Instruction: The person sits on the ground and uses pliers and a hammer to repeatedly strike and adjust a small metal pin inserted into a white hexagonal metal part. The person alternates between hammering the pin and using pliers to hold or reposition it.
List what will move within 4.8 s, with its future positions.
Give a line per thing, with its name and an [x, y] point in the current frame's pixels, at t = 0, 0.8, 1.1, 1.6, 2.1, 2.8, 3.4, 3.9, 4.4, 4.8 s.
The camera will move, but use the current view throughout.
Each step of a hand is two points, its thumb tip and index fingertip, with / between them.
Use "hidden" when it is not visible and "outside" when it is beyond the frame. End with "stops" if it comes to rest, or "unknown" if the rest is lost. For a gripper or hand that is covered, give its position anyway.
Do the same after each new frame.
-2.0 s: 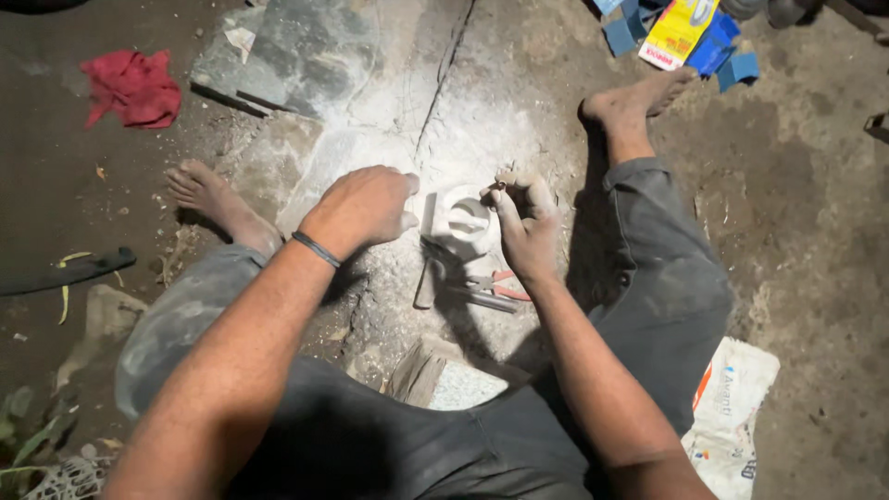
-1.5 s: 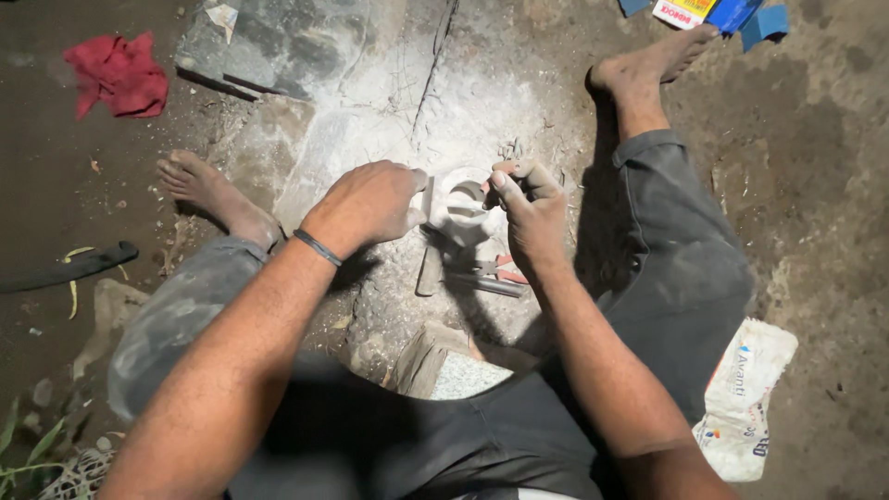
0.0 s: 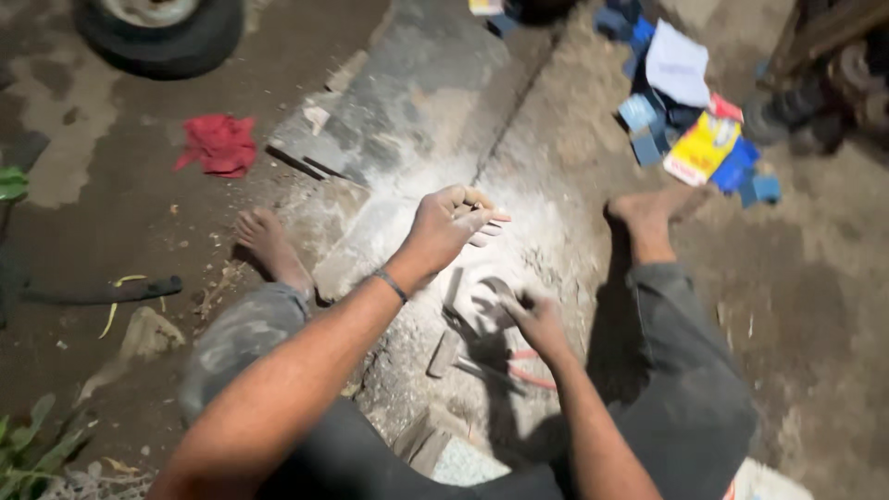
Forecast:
red-handled pliers: [518, 367] [493, 365] [520, 347] [561, 291] [520, 253] [512, 247] [505, 244] [501, 255] [532, 243] [530, 245]
small copper-coloured pin: [496, 217] [420, 154] [424, 143] [445, 146] [449, 152] [468, 164] [476, 164] [457, 139] [475, 164] [483, 174]
left hand: [496, 218]/[497, 217] [430, 164]/[438, 145] [445, 148]/[446, 139] [451, 154]/[460, 145] [463, 153]/[472, 151] [477, 168]/[476, 160] [469, 169]/[480, 157] [463, 153]/[470, 144] [476, 180]/[486, 163] [479, 182]/[489, 165]
right hand: [506, 305]/[514, 306] [503, 365]/[529, 368] [542, 367]/[553, 361] [543, 312]/[538, 314] [507, 285]/[506, 276] [502, 277]/[511, 275] [494, 272]/[508, 278] [490, 282]/[493, 281] [513, 274]/[513, 265] [519, 277]/[525, 270]

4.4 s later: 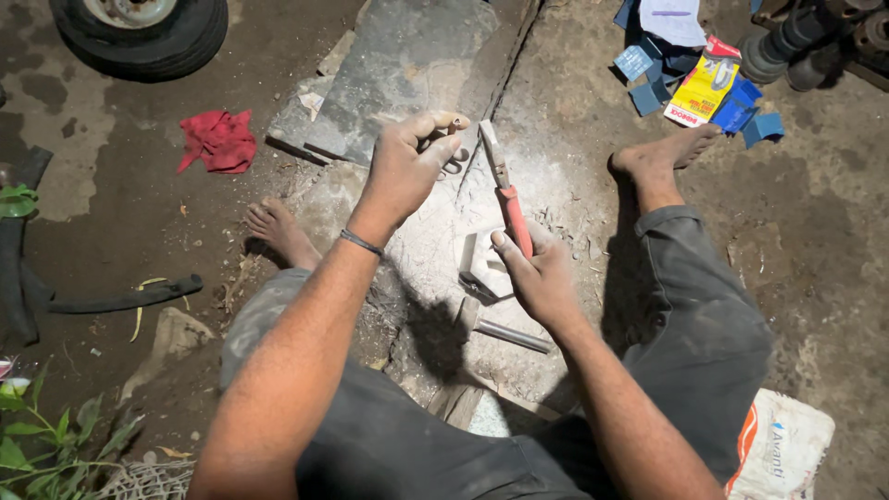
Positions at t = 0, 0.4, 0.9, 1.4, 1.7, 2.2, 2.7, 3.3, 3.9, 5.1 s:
red-handled pliers: [510, 199] [508, 201] [516, 204] [516, 211] [501, 211] [496, 222] [529, 207] [521, 212] [521, 212] [510, 217]
small copper-coloured pin: [453, 126] [460, 135] [466, 139] [471, 142] [472, 130] [475, 141] stops
left hand: [455, 143]/[463, 125] [457, 144]/[466, 125] [466, 146]/[469, 134] [467, 149]/[474, 139] [463, 138]/[474, 128] [462, 144]/[479, 137] [455, 139]/[465, 135] [461, 144]/[471, 140] stops
right hand: [497, 239]/[497, 232] [504, 242]/[510, 236] [513, 243]/[521, 232] [506, 250]/[513, 242] [497, 256]/[493, 273] [502, 267]/[481, 278] [521, 255]/[523, 242] [516, 255]/[528, 250] [517, 255]/[530, 249] [501, 260]/[502, 264]

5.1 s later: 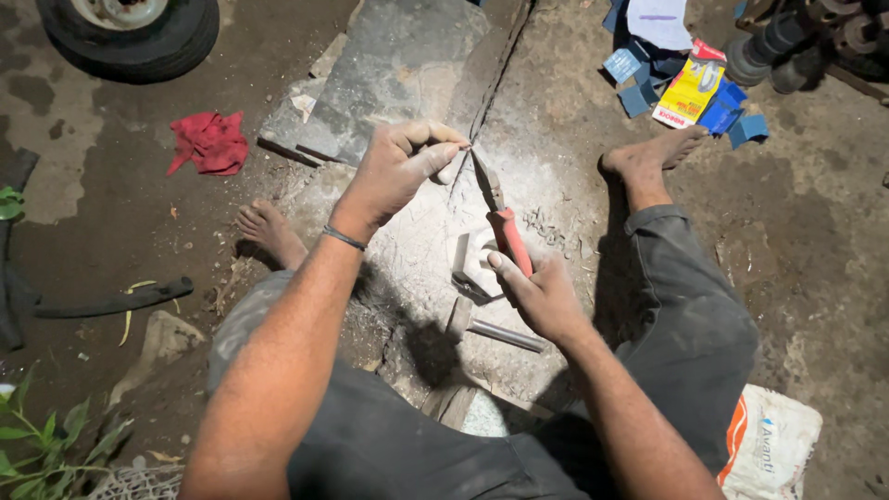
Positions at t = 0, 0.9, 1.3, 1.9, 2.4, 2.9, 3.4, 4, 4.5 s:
red-handled pliers: [503, 219] [481, 378] stops
small metal hammer: [492, 329] [492, 329] [501, 307] [533, 297] [514, 269] [509, 234] [492, 230] [495, 262] [506, 269]
small copper-coloured pin: [463, 144] [439, 189] [428, 209] [441, 235] [457, 256] [474, 272] [477, 271] [468, 273] [466, 272]
left hand: [454, 149]/[464, 147] [435, 189]/[434, 192] [432, 220]/[432, 213] [445, 242]/[442, 236] [458, 257]/[451, 255] [467, 272]/[464, 265] [462, 275]/[467, 272] stops
right hand: [494, 262]/[495, 266] [493, 346]/[496, 336] [492, 348]/[493, 333] [482, 329]/[495, 323] [511, 312]/[522, 329] [506, 297]/[510, 307] [505, 292]/[504, 303] [500, 287]/[497, 295] [499, 291]/[498, 296]

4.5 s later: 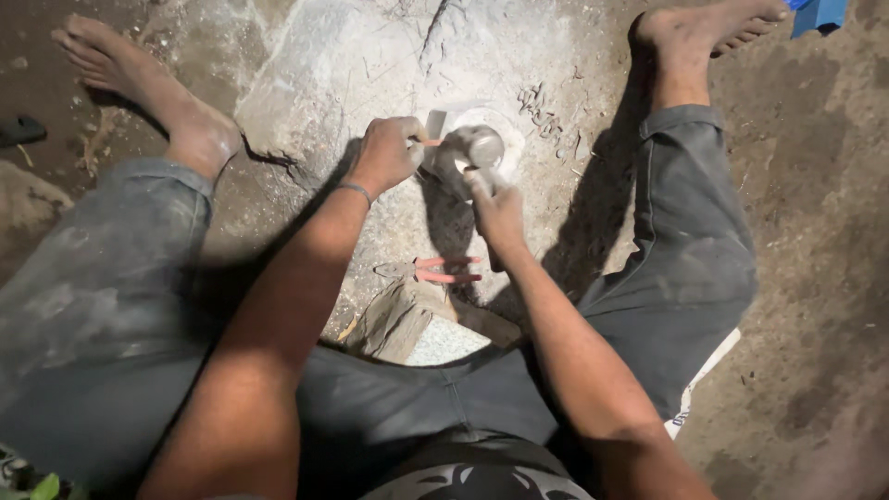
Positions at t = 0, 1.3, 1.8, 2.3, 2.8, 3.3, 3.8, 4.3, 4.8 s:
small metal hammer: [485, 183] [480, 182] [444, 260] stops
small copper-coloured pin: [431, 142] [434, 144] [470, 153] [505, 167] [490, 187] [474, 185] [477, 179] [492, 196] [483, 175]
left hand: [418, 144]/[424, 138] [427, 144]/[428, 141] [461, 157]/[462, 152] [414, 202]/[425, 177] [409, 154]/[404, 115] [406, 164]/[401, 125] stops
right hand: [470, 176]/[468, 179] [468, 180]/[467, 170] [480, 189]/[474, 187] [500, 172]/[505, 167] [481, 192]/[498, 191] [484, 187]/[495, 189] [481, 193]/[492, 191] [480, 197]/[491, 196] [489, 188]/[497, 189]

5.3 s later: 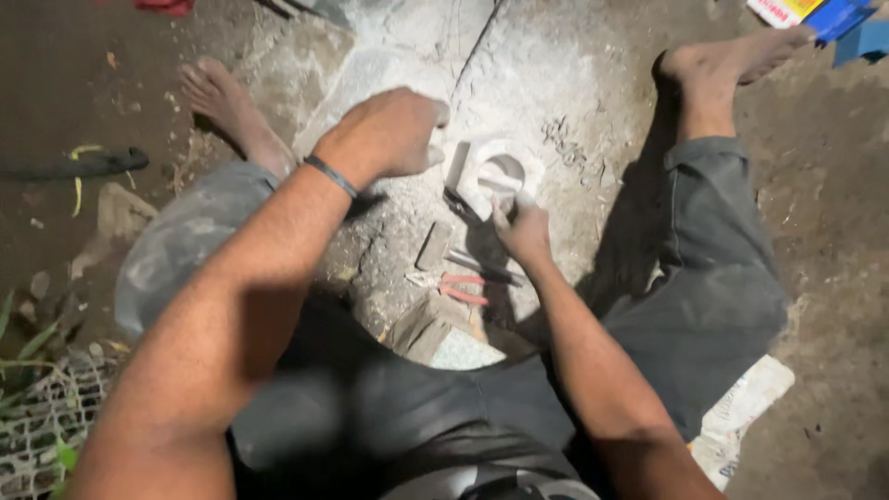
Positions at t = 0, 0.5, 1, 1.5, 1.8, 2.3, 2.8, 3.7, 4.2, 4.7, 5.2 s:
small copper-coloured pin: [500, 201] [496, 193] [508, 189] [500, 194] [499, 186] [505, 180] [522, 162] [507, 171] [501, 190] [496, 180] [512, 159]
left hand: [436, 156]/[437, 129] [437, 155]/[438, 127] [431, 153]/[431, 128] [432, 151]/[431, 130] [428, 152]/[428, 133] [434, 157]/[431, 132] [505, 165]/[516, 148] [489, 173]/[495, 158] [454, 146]/[457, 134] [452, 154]/[454, 143] [506, 169]/[509, 155]
right hand: [494, 205]/[510, 211] [507, 191]/[515, 197] [508, 200]/[518, 203] [506, 205]/[520, 205] [513, 196]/[523, 200] [508, 196]/[520, 201] [527, 176]/[532, 182] [516, 176]/[525, 177] [507, 190]/[513, 191] [501, 197]/[506, 200] [495, 193]/[501, 188]

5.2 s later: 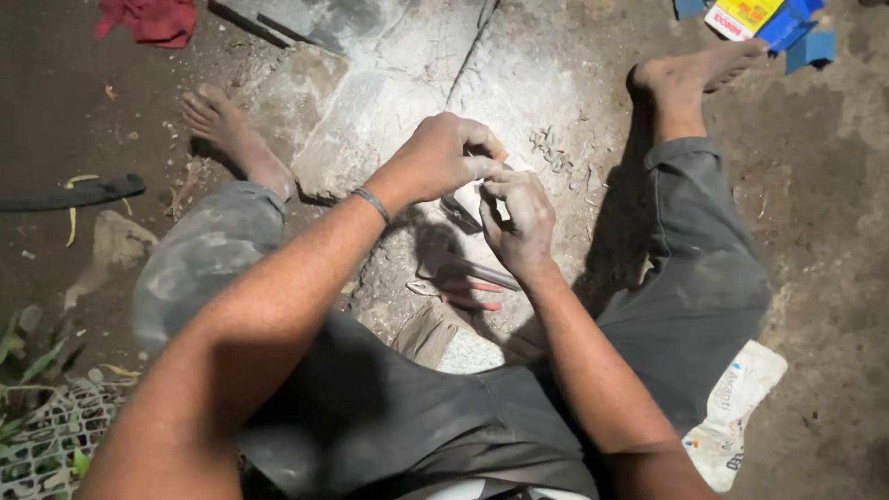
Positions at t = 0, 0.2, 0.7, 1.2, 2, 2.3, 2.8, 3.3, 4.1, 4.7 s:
red-handled pliers: [451, 292] [451, 292] [451, 292] [451, 292] [451, 292] [451, 292] [445, 280] [471, 225] [484, 145] [484, 147]
small copper-coloured pin: [500, 158] [503, 164] [501, 163] [497, 175] [496, 153] [451, 63] [452, 47] [434, 9] [460, 33] [473, 51]
left hand: [495, 168]/[497, 155] [498, 164]/[506, 154] [488, 171]/[498, 162] [456, 161]/[488, 96] [471, 156]/[487, 150] [469, 55]/[472, 74] [459, 38]/[469, 48] [446, 26]/[459, 20] [458, 39]/[463, 22] [458, 55]/[469, 34]
right hand: [486, 192]/[492, 186] [513, 177]/[520, 172] [520, 172]/[527, 163] [506, 186]/[509, 185] [506, 151]/[508, 154] [465, 267]/[470, 258] [462, 283]/[468, 278] [465, 242]/[477, 253] [466, 170]/[483, 179] [462, 167]/[476, 173]

